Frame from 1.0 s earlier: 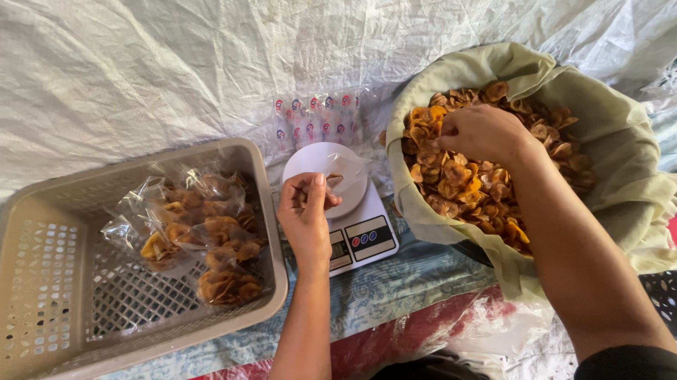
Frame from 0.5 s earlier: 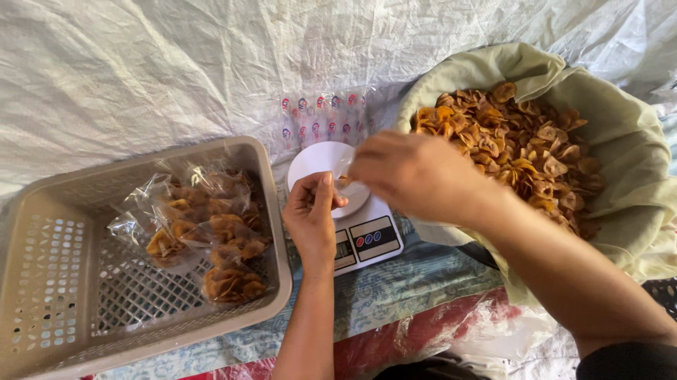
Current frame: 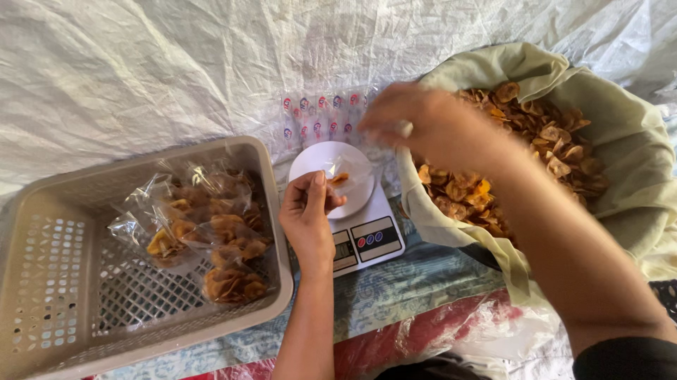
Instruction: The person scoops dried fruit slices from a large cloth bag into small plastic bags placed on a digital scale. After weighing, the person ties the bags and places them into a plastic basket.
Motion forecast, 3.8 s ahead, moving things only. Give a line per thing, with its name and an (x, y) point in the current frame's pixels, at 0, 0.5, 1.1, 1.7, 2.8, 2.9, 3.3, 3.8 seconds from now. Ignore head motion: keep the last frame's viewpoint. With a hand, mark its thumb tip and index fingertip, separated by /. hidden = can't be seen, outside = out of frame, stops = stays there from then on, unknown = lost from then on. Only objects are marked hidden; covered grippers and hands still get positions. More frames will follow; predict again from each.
right hand: (376, 135)/(363, 128) (433, 115)/(435, 108) (475, 121)/(467, 123) (438, 124)/(442, 115) (427, 139)/(433, 131) (437, 131)/(437, 125) (461, 147)/(451, 142) (442, 167)/(433, 146)

